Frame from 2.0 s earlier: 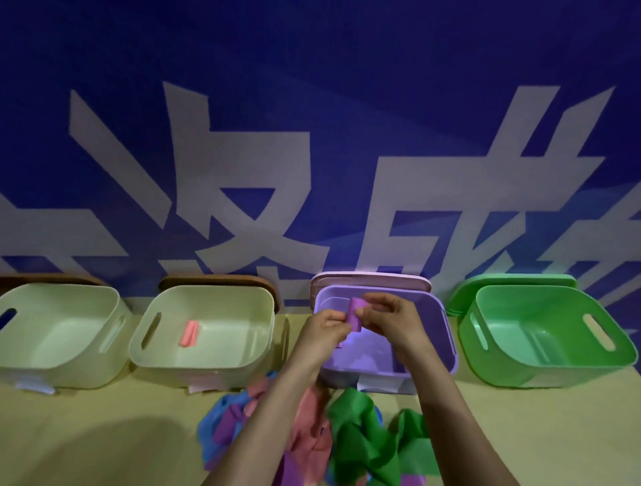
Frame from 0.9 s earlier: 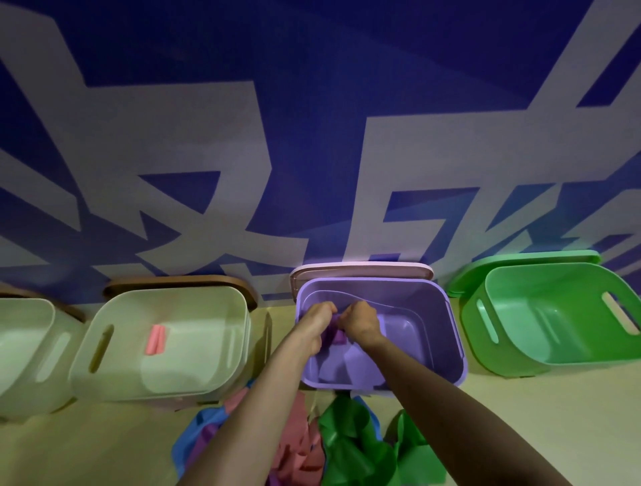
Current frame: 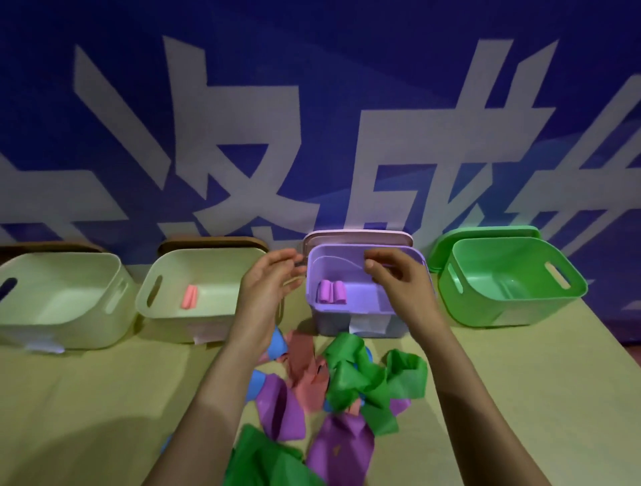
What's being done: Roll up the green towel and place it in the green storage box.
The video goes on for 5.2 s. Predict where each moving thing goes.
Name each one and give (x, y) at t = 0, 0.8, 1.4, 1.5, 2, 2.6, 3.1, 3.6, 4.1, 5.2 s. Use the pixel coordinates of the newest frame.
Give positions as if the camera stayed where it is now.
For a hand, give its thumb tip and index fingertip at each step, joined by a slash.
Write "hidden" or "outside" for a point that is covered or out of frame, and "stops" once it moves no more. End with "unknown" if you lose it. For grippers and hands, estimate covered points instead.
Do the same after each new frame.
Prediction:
green towel band: (268, 463) outside outside outside outside outside outside outside outside outside
green towel band: hidden outside outside outside (254, 485) (236, 480) outside outside outside outside
blue towel band: (166, 442) (166, 442) (166, 442) (166, 442) (258, 456) (235, 443) (279, 455) (289, 483) (252, 483) outside
left hand: (291, 263)/(298, 254) (272, 434)/(273, 429) (292, 461)/(281, 415) (290, 443)/(282, 407) (275, 387)/(282, 390) (271, 372)/(278, 363) (283, 347)/(300, 362) (318, 391)/(310, 399) (287, 371)/(304, 385) (276, 389)/(290, 387)
right hand: (365, 265)/(363, 257) (285, 480)/(291, 456) (310, 397)/(302, 401) (311, 374)/(303, 384) (383, 286)/(373, 306) (376, 366)/(358, 363) (322, 388)/(321, 391) (336, 372)/(334, 380) (329, 402)/(330, 405) (318, 388)/(320, 393)

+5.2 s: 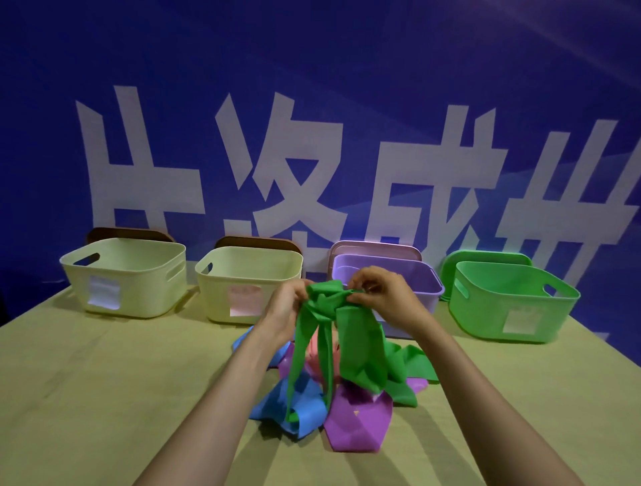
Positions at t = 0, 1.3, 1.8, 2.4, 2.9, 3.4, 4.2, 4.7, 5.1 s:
green towel band: (353, 331) (338, 335) (345, 340) (355, 304) (355, 287) (355, 301) (322, 304) (317, 307) (350, 281)
green towel band: (299, 356) (299, 365) (314, 373) (308, 378) (321, 348) (343, 365) (332, 360) stops
blue towel band: (295, 409) (295, 409) (295, 409) (295, 409) (302, 391) (319, 396) stops
left hand: (312, 293)/(324, 289) (300, 278)/(313, 281) (334, 267)/(326, 269) (348, 286)/(350, 276) (332, 291)/(325, 294) (330, 315)/(329, 309) (313, 309)/(317, 301) (312, 311)/(309, 276) (308, 297)/(306, 304)
right hand: (345, 299)/(348, 292) (354, 334)/(346, 332) (342, 317)/(345, 312) (370, 245)/(358, 243) (388, 252)/(382, 249) (388, 260)/(373, 242) (324, 311)/(324, 278) (329, 291)/(342, 275) (393, 232)/(379, 215)

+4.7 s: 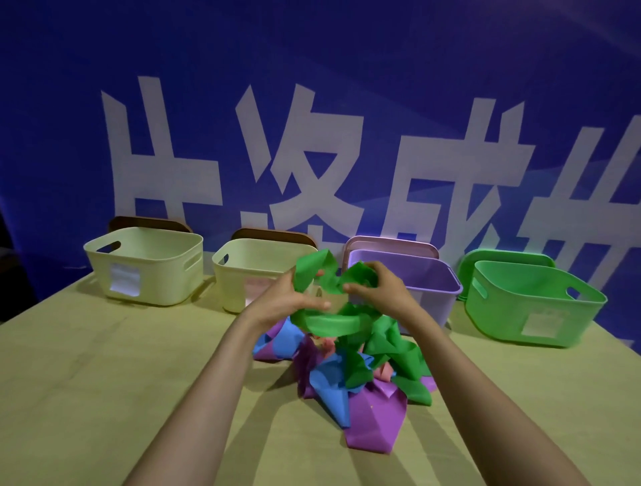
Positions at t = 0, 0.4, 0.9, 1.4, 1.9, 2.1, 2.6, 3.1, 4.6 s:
green towel band: (334, 301) (369, 276) (400, 276) (385, 290) (383, 266) (383, 273) (369, 286) (362, 264) (386, 270)
left hand: (329, 305)/(326, 270) (325, 290)/(323, 297) (374, 218)/(379, 216) (389, 203)/(388, 209) (318, 224)/(321, 229) (315, 239)/(319, 243) (335, 220)/(343, 222) (372, 217)/(379, 208) (380, 327)/(384, 325)
right hand: (346, 285)/(358, 270) (414, 228)/(400, 210) (402, 210)/(393, 194) (407, 240)/(410, 230) (445, 258)/(439, 259) (457, 263)/(433, 256) (393, 287)/(396, 301) (385, 219)/(381, 210) (408, 193)/(404, 188)

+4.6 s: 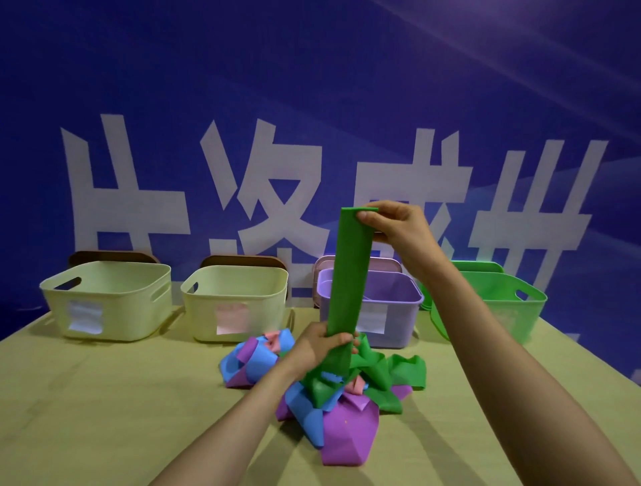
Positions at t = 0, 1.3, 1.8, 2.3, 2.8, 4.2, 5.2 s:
green towel band: (349, 286) (342, 434) (344, 432) (343, 432) (348, 432) (346, 429) (339, 416)
left hand: (348, 341)/(353, 338) (330, 352)/(333, 349) (338, 348)/(344, 349) (344, 350)/(348, 351) (347, 365)/(350, 352) (346, 364)/(347, 350) (347, 363)/(343, 342)
right hand: (360, 215)/(356, 211) (338, 359)/(333, 352) (349, 358)/(341, 349) (354, 348)/(342, 357) (353, 367)/(352, 356) (354, 356)/(350, 350) (354, 353)/(344, 346)

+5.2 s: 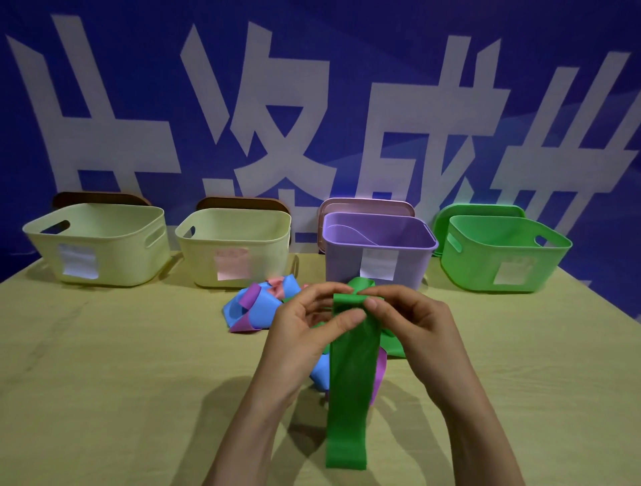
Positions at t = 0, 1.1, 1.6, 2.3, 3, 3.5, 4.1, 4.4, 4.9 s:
green towel band: (352, 371) (349, 358) (356, 363) (354, 361) (351, 355) (356, 350) (361, 351) (358, 344) (357, 341)
left hand: (361, 316)/(356, 293) (351, 314)/(351, 297) (359, 319)/(363, 306) (364, 310)/(367, 299) (358, 304)/(361, 300) (361, 318)/(359, 300) (358, 308)/(364, 303) (355, 309)/(356, 292) (358, 311)/(356, 288)
right hand: (369, 305)/(357, 297) (359, 316)/(359, 290) (371, 304)/(366, 292) (369, 325)/(370, 300) (373, 315)/(369, 298) (373, 311)/(367, 306) (371, 319)/(370, 299) (374, 314)/(366, 293) (370, 311)/(366, 295)

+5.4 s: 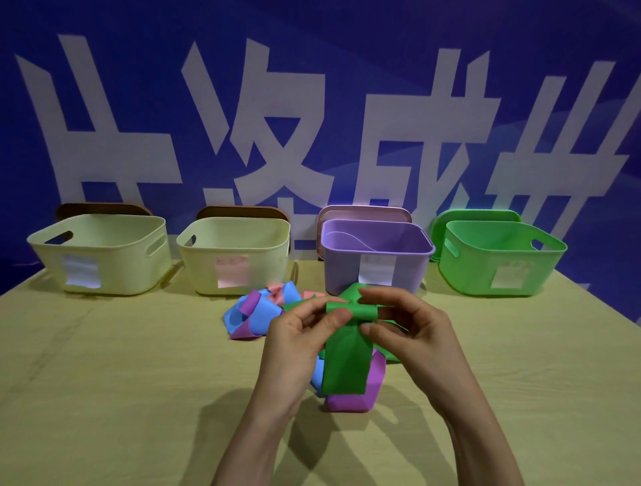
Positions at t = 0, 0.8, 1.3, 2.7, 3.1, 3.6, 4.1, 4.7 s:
green towel band: (349, 344) (356, 342) (353, 340) (349, 330) (349, 327) (351, 337) (357, 328) (370, 224)
left hand: (350, 313)/(353, 302) (352, 311)/(359, 305) (353, 321)/(352, 304) (345, 322)/(344, 305) (336, 314)/(348, 308) (353, 347)/(351, 323) (349, 328)/(354, 313) (369, 234)/(369, 222)
right hand: (361, 332)/(359, 298) (367, 320)/(365, 301) (360, 317)/(354, 312) (354, 317)/(348, 315) (354, 332)/(348, 309) (364, 330)/(358, 330) (358, 334)/(361, 315) (374, 232)/(377, 219)

